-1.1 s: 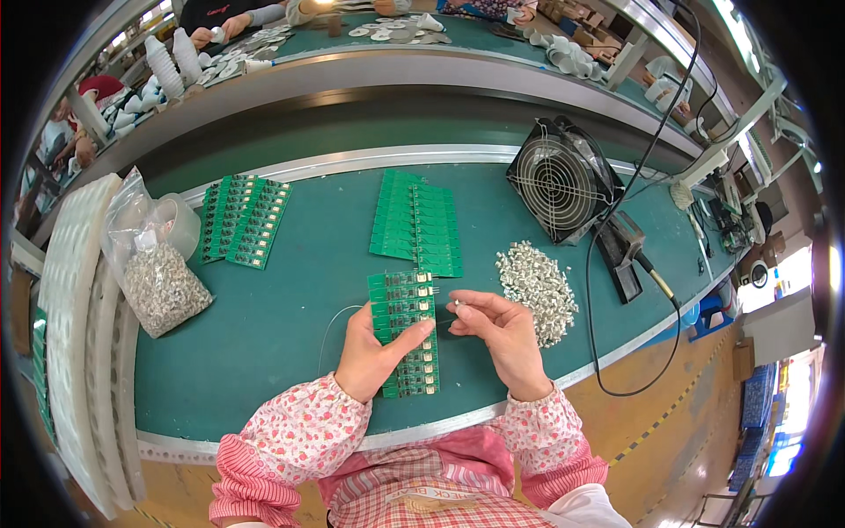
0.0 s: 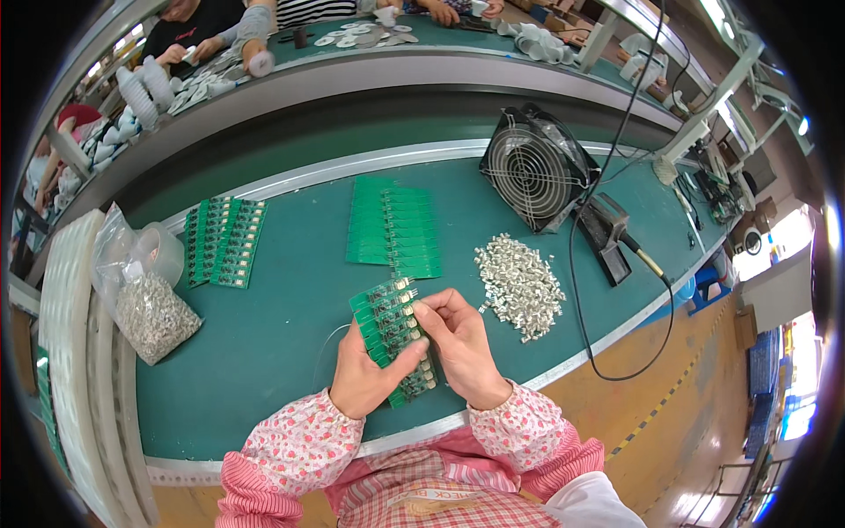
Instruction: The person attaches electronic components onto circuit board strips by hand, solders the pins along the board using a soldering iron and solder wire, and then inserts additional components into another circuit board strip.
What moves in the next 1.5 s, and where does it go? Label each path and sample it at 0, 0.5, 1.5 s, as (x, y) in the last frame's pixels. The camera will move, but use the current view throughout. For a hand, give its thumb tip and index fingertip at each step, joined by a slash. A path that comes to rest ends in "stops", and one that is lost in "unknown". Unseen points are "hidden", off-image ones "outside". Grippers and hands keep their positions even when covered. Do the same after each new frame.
right hand: (420, 309)/(419, 309) (492, 311)/(493, 301) (416, 310)/(415, 312)

